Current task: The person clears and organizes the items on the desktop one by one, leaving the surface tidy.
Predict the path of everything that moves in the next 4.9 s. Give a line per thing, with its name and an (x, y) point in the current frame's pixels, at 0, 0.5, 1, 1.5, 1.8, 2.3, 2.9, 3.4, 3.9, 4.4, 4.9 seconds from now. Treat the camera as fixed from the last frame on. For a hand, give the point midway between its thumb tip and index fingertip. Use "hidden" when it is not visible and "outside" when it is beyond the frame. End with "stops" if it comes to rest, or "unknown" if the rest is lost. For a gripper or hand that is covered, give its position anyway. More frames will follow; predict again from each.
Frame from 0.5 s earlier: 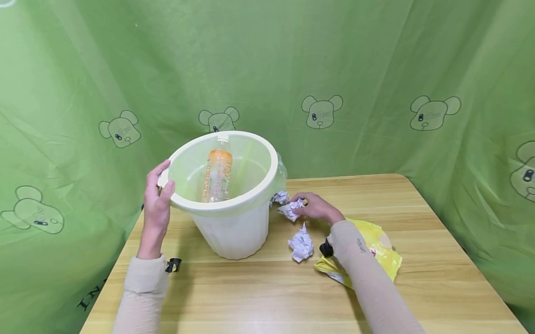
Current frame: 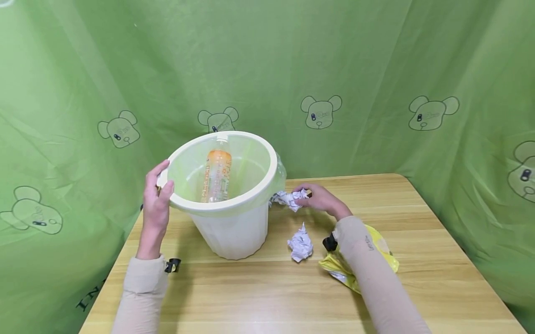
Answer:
crumpled white paper ball: (294, 199) (301, 182) (306, 161) (300, 144) (292, 139) (273, 139) (258, 145) (253, 147) (235, 194) stops
right hand: (307, 197) (312, 181) (319, 160) (314, 144) (306, 138) (287, 138) (274, 144) (269, 147) (273, 140) (281, 137) (297, 136)

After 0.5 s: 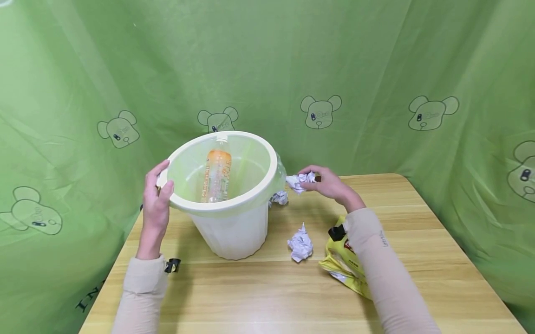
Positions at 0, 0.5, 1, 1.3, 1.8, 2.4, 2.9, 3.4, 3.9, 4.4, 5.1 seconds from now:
crumpled white paper ball: (301, 182) (306, 161) (300, 144) (292, 139) (273, 139) (258, 145) (253, 148) (235, 194) stops
right hand: (312, 181) (319, 160) (314, 144) (306, 138) (287, 138) (274, 144) (268, 147) (273, 140) (281, 137) (297, 136) (299, 172)

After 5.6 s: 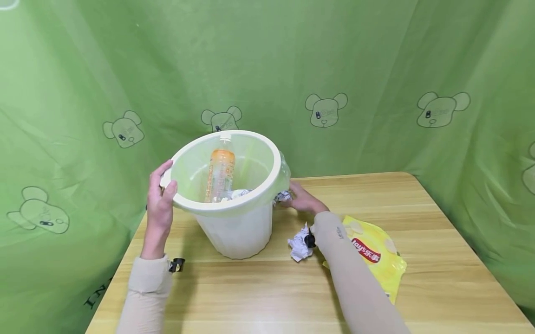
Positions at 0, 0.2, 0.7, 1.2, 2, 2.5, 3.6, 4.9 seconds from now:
crumpled white paper ball: (283, 197) (283, 197) (287, 198) (291, 194) (300, 176) (303, 163) (301, 138) (261, 134)
right hand: (293, 191) (290, 195) (296, 200) (299, 193) (308, 176) (314, 163) (312, 138) (271, 134)

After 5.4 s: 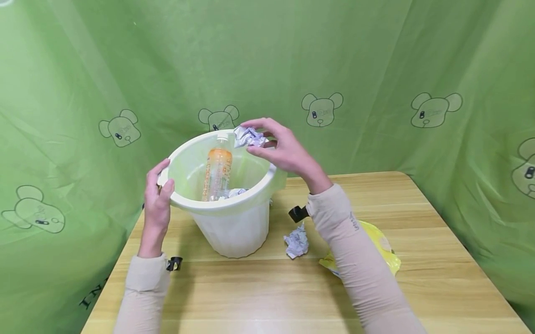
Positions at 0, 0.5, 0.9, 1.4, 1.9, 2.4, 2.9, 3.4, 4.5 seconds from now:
crumpled white paper ball: (250, 137) (239, 186) stops
right hand: (259, 138) (260, 139) (268, 137) (291, 141) (311, 166) (312, 204) (308, 234) (309, 243) (310, 232)

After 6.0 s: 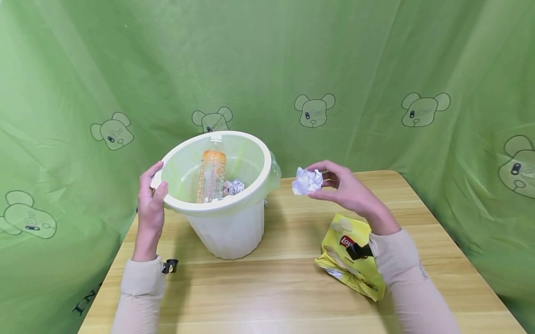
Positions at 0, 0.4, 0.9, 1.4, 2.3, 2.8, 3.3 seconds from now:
crumpled white paper ball: (307, 182) (301, 166) (287, 150) (263, 141) (245, 145) (240, 183) (240, 183)
right hand: (321, 182) (315, 167) (300, 152) (277, 143) (259, 147) (261, 142) (269, 138)

